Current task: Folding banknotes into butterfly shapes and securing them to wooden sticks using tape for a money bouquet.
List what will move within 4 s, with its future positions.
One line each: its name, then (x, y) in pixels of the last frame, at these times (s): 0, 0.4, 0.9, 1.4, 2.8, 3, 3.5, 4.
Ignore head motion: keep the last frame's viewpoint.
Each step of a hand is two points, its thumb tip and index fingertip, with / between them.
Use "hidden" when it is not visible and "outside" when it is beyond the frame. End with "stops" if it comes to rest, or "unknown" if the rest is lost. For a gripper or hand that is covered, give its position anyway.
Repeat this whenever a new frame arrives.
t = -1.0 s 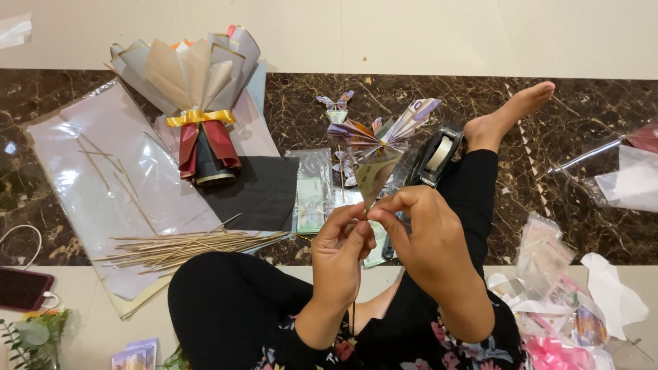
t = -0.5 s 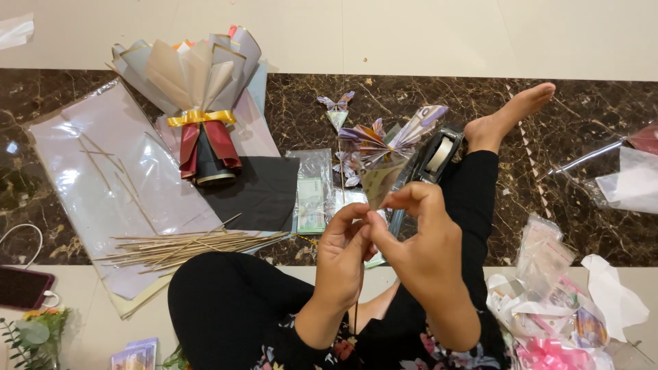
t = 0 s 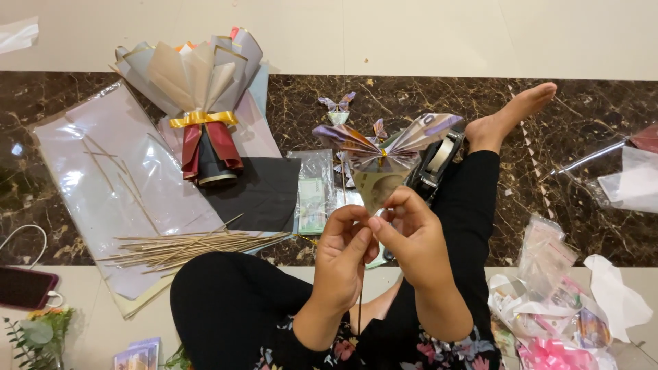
left hand: (369, 233)/(365, 212) (372, 235)/(357, 201) (370, 236)/(366, 219) (367, 235)/(368, 215) (373, 239)/(378, 225) (375, 237)/(381, 224) (368, 235)/(372, 218) (379, 241)/(382, 223)
right hand: (375, 225)/(380, 204) (376, 226)/(390, 202) (377, 226)/(392, 204) (382, 222)/(394, 203) (385, 221)/(396, 187) (385, 220)/(382, 185) (377, 215)/(386, 186) (419, 184)/(392, 176)

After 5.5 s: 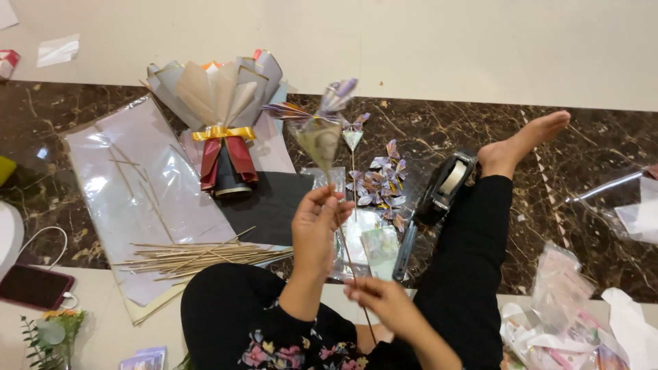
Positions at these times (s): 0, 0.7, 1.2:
banknote butterfly on a wooden stick: (322, 144) (296, 142) (340, 123)
left hand: (333, 201)/(332, 187) (302, 145)/(316, 135) (302, 153)/(290, 146)
right hand: (354, 296)/(347, 285) (379, 345)/(370, 338) (377, 334)/(374, 329)

